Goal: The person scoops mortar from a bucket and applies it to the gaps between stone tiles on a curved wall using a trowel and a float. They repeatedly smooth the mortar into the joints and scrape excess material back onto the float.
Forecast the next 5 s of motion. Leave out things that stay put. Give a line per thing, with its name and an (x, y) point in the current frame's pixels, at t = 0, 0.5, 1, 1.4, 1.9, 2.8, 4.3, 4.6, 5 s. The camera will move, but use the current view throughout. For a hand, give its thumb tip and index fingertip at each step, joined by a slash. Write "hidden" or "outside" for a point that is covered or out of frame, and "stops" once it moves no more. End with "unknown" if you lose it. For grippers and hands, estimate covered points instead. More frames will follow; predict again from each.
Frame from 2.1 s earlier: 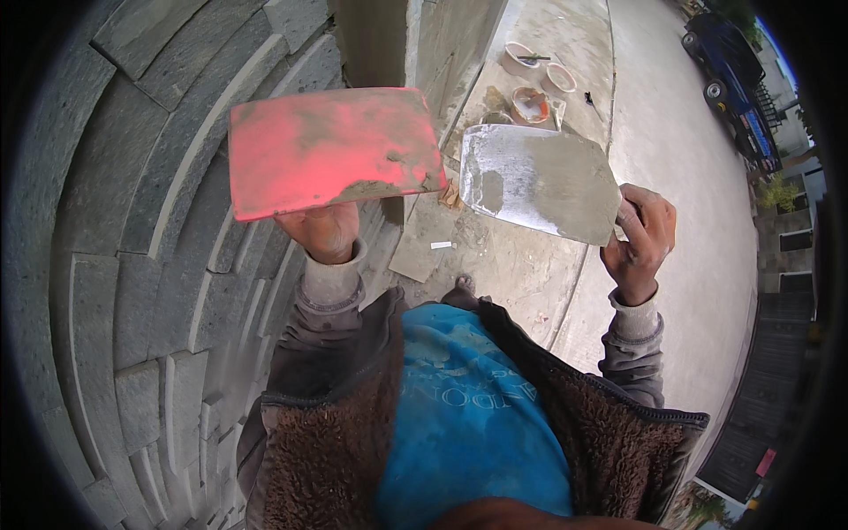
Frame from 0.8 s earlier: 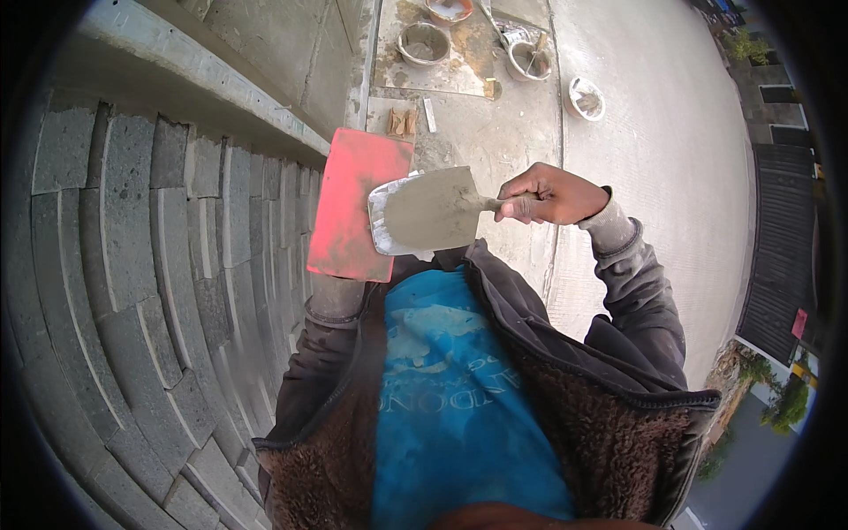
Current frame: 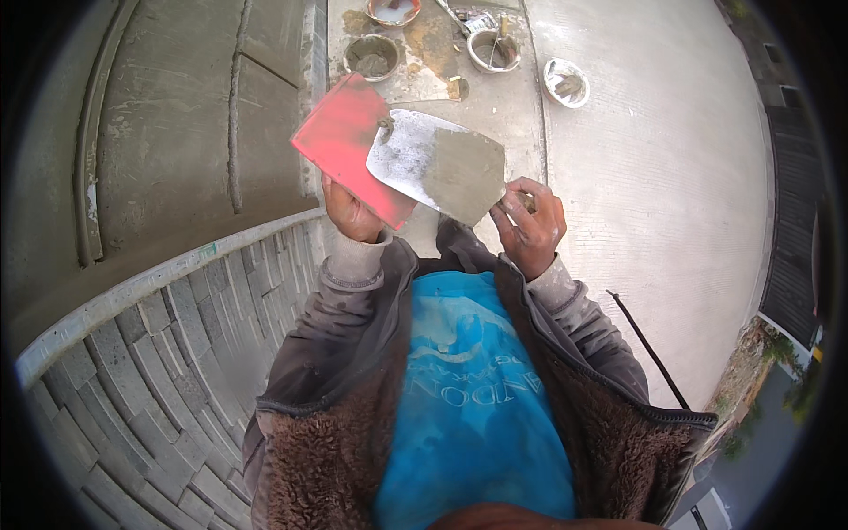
pink plastering float: (347, 146) (382, 115) (361, 123) (408, 161) (418, 137) (353, 11) outside outside outside
wide steel trowel: (444, 166) (464, 38) (403, 52) (386, 67) (378, 71) stops
left hand: (344, 165)/(355, 133) (359, 115)/(368, 101) (344, 123)/(354, 117) (398, 157)/(397, 164) (414, 131)/(416, 136) (344, 6)/(351, 8) outside outside outside
right hand: (494, 205)/(500, 193) (478, 87)/(487, 73) (409, 83)/(418, 81) (389, 88)/(391, 90) (432, 106)/(434, 108) (502, 6)/(513, 35) outside outside outside

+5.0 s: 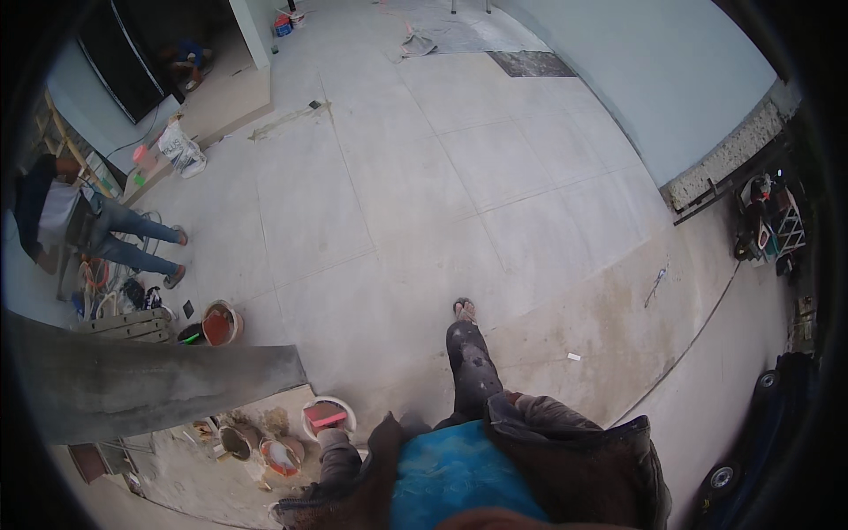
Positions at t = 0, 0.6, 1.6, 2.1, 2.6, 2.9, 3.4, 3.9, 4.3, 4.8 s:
pink plastering float: (326, 416) (328, 359) (253, 245) (261, 243) (251, 266) (218, 246) (240, 232) (258, 222) (251, 180) (250, 184)
putty knife with wooden handle: hidden hidden hidden hidden hidden hidden hidden hidden (225, 337) (214, 312)
orange-red plastering float: (216, 325) (216, 325) (216, 325) (216, 325) (216, 325) (216, 325) (216, 325) (216, 325) (235, 326) (232, 325)
left hand: (313, 421)/(316, 415) (317, 368)/(319, 361) (262, 227)/(266, 224) (257, 248)/(258, 242) (246, 279)/(249, 268) (214, 254)/(218, 253) (241, 237)/(243, 239) (259, 228)/(263, 231) (250, 181)/(255, 181) (248, 183)/(254, 182)
right hand: (473, 387)/(479, 381) (467, 243)/(464, 238) (403, 168)/(400, 169) (338, 102)/(339, 101) (263, 130)/(272, 131) (262, 135)/(266, 132) (199, 182)/(201, 180) (213, 277)/(211, 281) (224, 338)/(220, 342) (211, 303)/(207, 306)

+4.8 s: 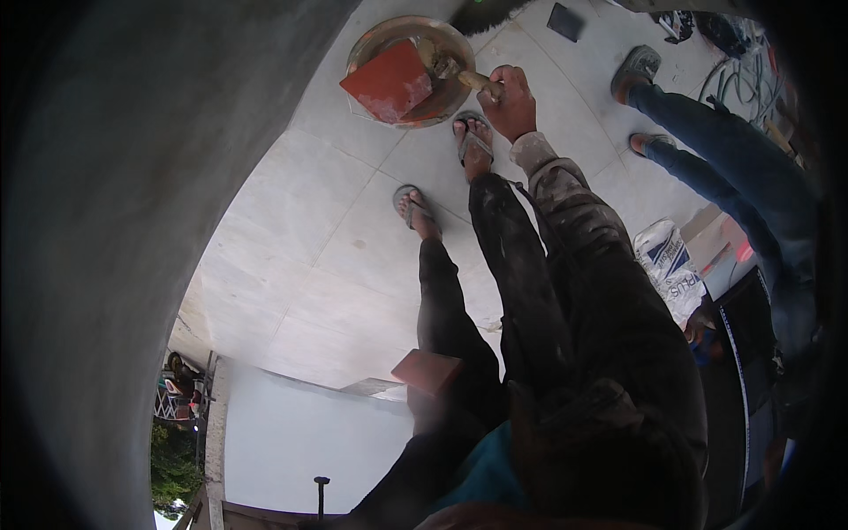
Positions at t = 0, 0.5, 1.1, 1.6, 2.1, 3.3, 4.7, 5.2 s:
pink plastering float: (427, 371) (366, 340) (300, 315) (322, 339) (258, 350) (155, 335) hidden hidden
putty knife with wooden handle: (461, 74) (445, 100) (486, 376) (493, 358) (455, 339) (119, 204) hidden hidden
left hand: (420, 381)/(424, 371) (360, 339)/(364, 328) (319, 300)/(329, 287) (324, 337)/(337, 326) (248, 351)/(259, 344) (154, 342)/(150, 332) unknown
right hand: (480, 92)/(491, 77) (458, 134)/(470, 128) (485, 381)/(500, 369) (474, 370)/(482, 360) (445, 356)/(456, 344) (133, 231)/(137, 204) unknown

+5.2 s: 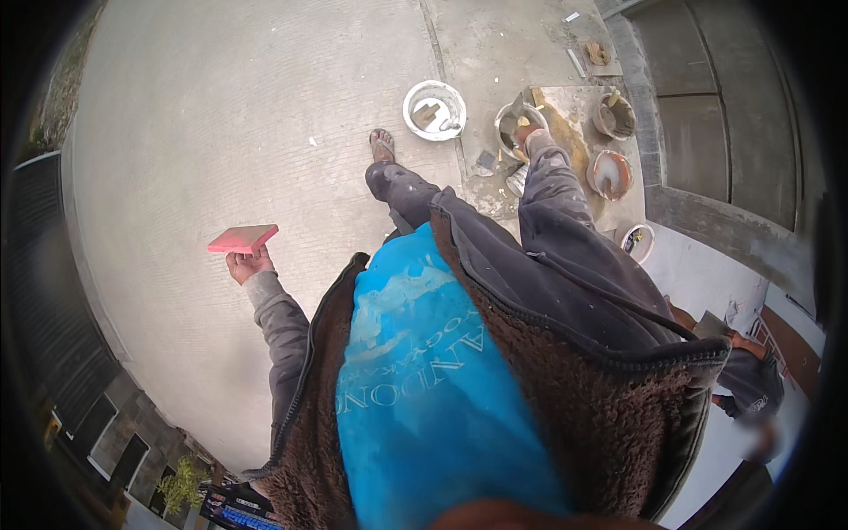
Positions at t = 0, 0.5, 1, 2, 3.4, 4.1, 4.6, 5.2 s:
pink plastering float: (242, 238) (229, 76) outside hidden hidden hidden hidden hidden
putty knife with wooden handle: (521, 114) outside outside hidden hidden hidden hidden hidden
left hand: (227, 251)/(234, 237) (210, 75)/(222, 67) outside unknown
right hand: (535, 117)/(562, 120) (437, 2)/outside outside unknown

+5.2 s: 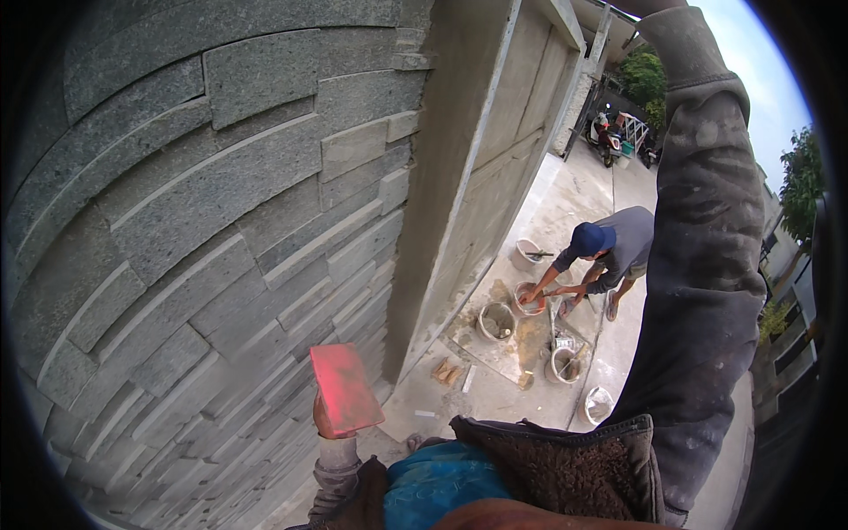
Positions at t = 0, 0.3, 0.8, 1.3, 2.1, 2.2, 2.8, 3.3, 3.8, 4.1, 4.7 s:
pink plastering float: (346, 388) (351, 386) (351, 394) (340, 388) (362, 380) (359, 388) (355, 389) (357, 393) (362, 394) stops
left hand: (327, 386)/(335, 371) (331, 384)/(341, 366) (347, 394)/(343, 378) (321, 385)/(331, 370) (337, 375)/(352, 359) (337, 383)/(349, 367) (351, 389)/(347, 371) (342, 392)/(348, 372) (342, 394)/(353, 374) stops
right hand: outside outside outside outside outside outside outside outside (569, 20)/(573, 30) outside outside

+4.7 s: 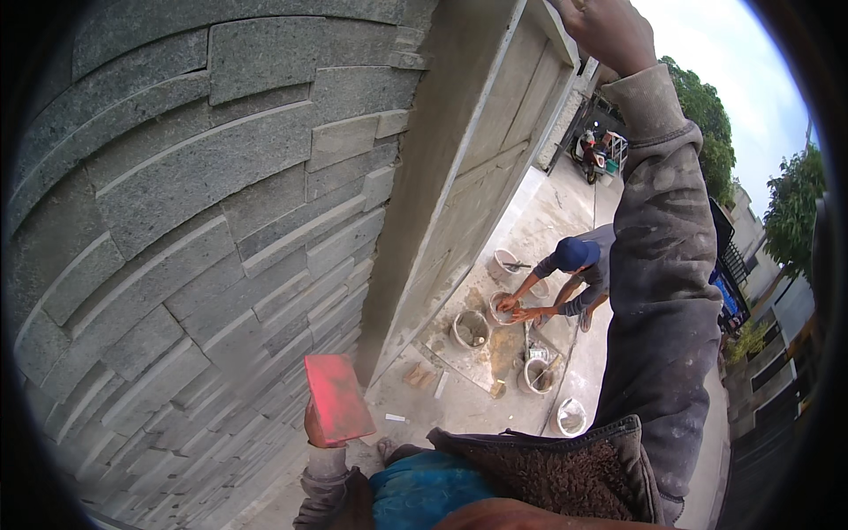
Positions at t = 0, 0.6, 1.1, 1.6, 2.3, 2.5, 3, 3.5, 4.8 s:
pink plastering float: (339, 397) (340, 398) (358, 329) (366, 314) (375, 339) (382, 338) (373, 343) (378, 348) (379, 358)
putty knife with wooden handle: hidden hidden (462, 258) (574, 133) hidden hidden hidden hidden (491, 31)
left hand: (311, 394)/(326, 376) (316, 396)/(327, 379) (358, 328)/(364, 299) (350, 315)/(367, 288) (366, 340)/(380, 316) (386, 340)/(391, 312) (353, 338)/(376, 318) (361, 364)/(374, 330) (349, 350)/(376, 336)
right hand: outside outside (498, 284)/(491, 241) (603, 165)/(606, 136) outside outside outside (558, 3)/outside (534, 38)/(518, 33)

